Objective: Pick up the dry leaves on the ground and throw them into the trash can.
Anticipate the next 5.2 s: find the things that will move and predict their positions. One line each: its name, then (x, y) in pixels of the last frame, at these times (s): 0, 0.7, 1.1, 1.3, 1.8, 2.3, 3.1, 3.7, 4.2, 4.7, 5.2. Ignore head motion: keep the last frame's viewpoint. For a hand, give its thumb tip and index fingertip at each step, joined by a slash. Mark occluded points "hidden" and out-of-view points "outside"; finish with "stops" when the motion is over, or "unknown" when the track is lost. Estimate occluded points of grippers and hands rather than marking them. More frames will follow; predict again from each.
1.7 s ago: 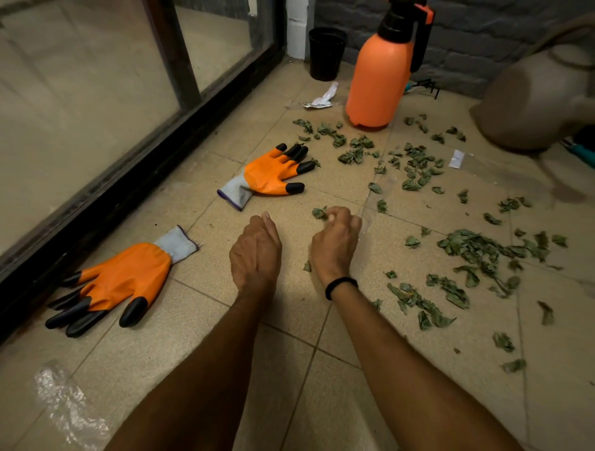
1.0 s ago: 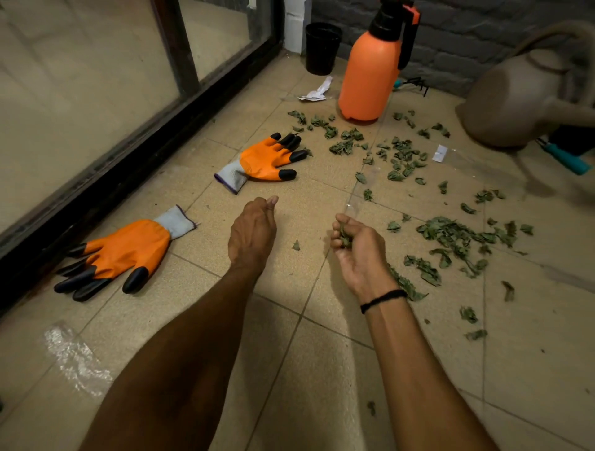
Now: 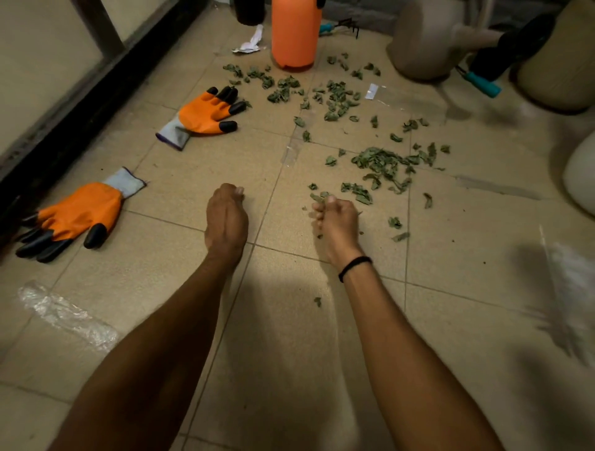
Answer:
left hand: (233, 191)/(239, 198) (241, 194)/(237, 196) (248, 212)/(255, 224) (276, 250)/(284, 263) (313, 299)/(308, 293) (311, 294)/(309, 305) (253, 273)/(274, 296) unknown
right hand: (332, 202)/(324, 203) (325, 231)/(324, 234) (407, 232)/(408, 232) (396, 233)/(403, 238) (393, 217)/(399, 223) (358, 235)/(360, 234) (332, 256)/(324, 260) outside unknown

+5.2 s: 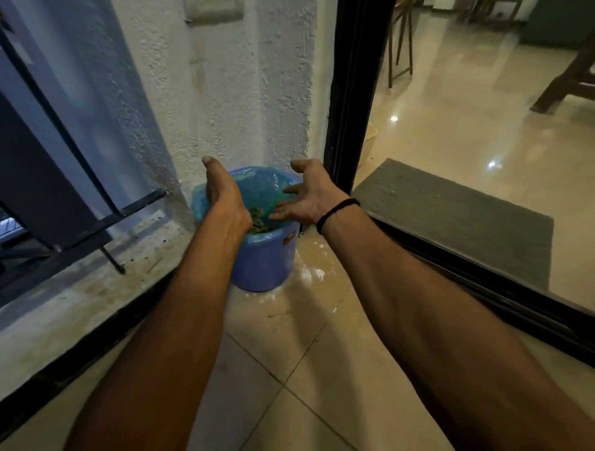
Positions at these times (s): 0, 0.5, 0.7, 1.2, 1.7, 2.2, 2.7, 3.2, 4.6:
left hand: (209, 155)/(232, 173) (347, 153)/(370, 165) (462, 165)/(486, 181) outside unknown
right hand: (289, 168)/(272, 186) (425, 186)/(419, 181) (554, 208)/(551, 200) outside unknown

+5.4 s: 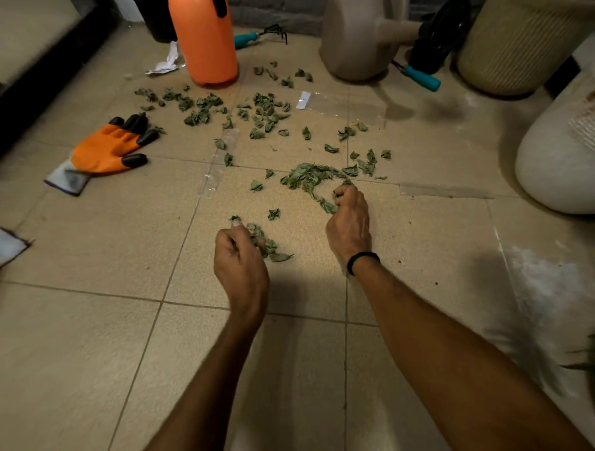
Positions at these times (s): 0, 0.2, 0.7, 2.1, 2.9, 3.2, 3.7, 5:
handful of dry green leaves: (263, 244) (263, 244) (256, 236) hidden hidden (193, 293) (182, 318) hidden
handful of dry green leaves: (342, 189) (338, 199) (325, 228) (262, 246) (317, 227) hidden hidden hidden
left hand: (239, 229)/(252, 242) (230, 248)/(225, 245) (265, 245)/(259, 255) (172, 230)/(188, 242) (204, 243)/(208, 258) (167, 254)/(174, 264) (152, 277)/(146, 286) unknown
right hand: (344, 210)/(337, 196) (324, 204)/(329, 203) (327, 231)/(319, 228) (242, 244)/(272, 237) (309, 226)/(299, 226) (322, 234)/(328, 253) (286, 266)/(273, 275) unknown

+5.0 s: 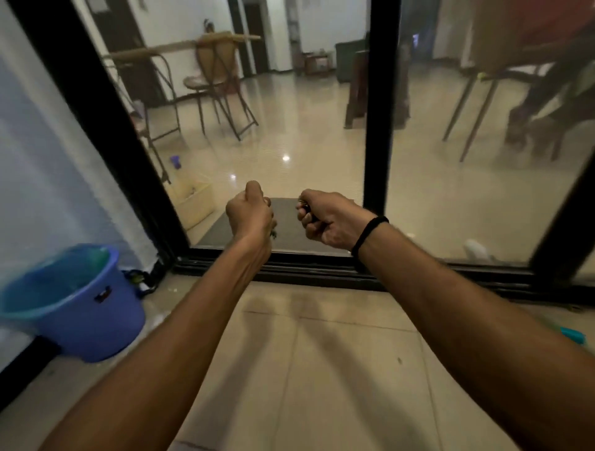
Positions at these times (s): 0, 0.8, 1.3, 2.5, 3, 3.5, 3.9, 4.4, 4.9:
handful of dry green leaves: (273, 233) (32, 274) hidden hidden hidden hidden hidden hidden hidden
handful of dry green leaves: (308, 210) (49, 265) hidden hidden hidden hidden hidden hidden hidden
left hand: (249, 191)/(256, 198) (17, 252)/(26, 248) (58, 232)/(66, 225) outside unknown
right hand: (299, 206)/(295, 206) (54, 225)/(33, 256) (118, 222)/(108, 231) outside unknown

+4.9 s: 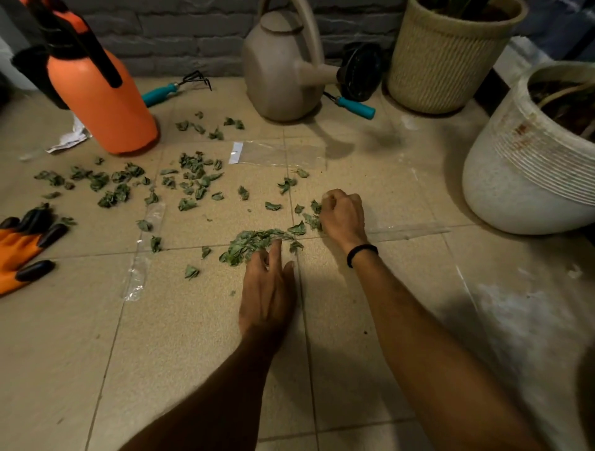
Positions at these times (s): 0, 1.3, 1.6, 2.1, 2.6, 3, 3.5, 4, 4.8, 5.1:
handful of dry green leaves: (315, 214) (279, 186) (317, 191) (319, 218) (305, 211) (295, 205) (276, 217) (346, 237) (313, 217) (343, 222)
handful of dry green leaves: (262, 245) (259, 254) (261, 248) (271, 258) (267, 253) (264, 250) (260, 245) (272, 242) (277, 242) (288, 246)
left hand: (290, 260)/(272, 236) (277, 271)/(263, 263) (279, 267)/(262, 245) (279, 269)/(269, 265) (281, 271)/(277, 268) (276, 261)/(273, 272) (264, 273)/(265, 258) (291, 259)/(271, 237) (286, 251)/(285, 255) (304, 255)/(280, 235)
right hand: (327, 197)/(325, 199) (275, 183)/(282, 176) (321, 187)/(313, 180) (316, 214)/(322, 220) (302, 217)/(311, 222) (295, 208)/(299, 200) (282, 217)/(280, 217) (347, 226)/(346, 221) (307, 216)/(315, 207) (346, 214)/(342, 211)

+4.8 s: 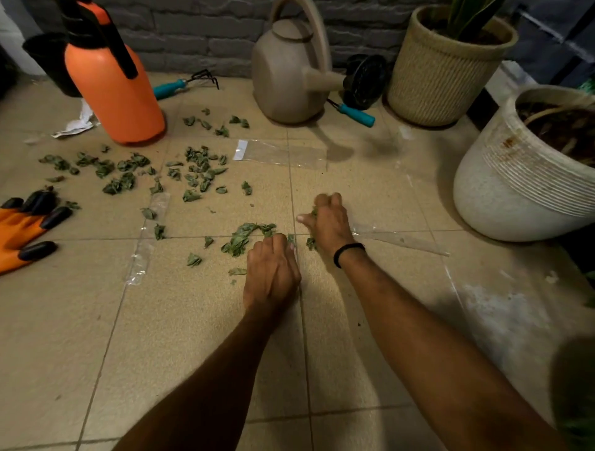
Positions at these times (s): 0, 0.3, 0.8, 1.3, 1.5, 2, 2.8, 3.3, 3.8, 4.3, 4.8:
handful of dry green leaves: (314, 214) (343, 219) (365, 253) (327, 240) (339, 245) (352, 244) (349, 292) (367, 301) (302, 297) hidden hidden
handful of dry green leaves: (278, 236) (288, 241) (301, 238) (305, 246) (306, 245) hidden hidden (287, 282) hidden hidden hidden
left hand: (288, 244)/(286, 248) (304, 249)/(282, 229) (304, 243)/(292, 240) (294, 253)/(294, 234) (312, 242)/(299, 236) (296, 252)/(299, 250) (253, 291)/(258, 290) (280, 274)/(274, 279) (238, 280)/(236, 277) unknown
right hand: (307, 213)/(316, 205) (345, 212)/(341, 210) (360, 254)/(369, 255) (326, 242)/(323, 244) (339, 238)/(337, 242) (346, 243)/(343, 245) (332, 285)/(330, 287) (351, 288)/(350, 285) (283, 287)/(282, 281) unknown

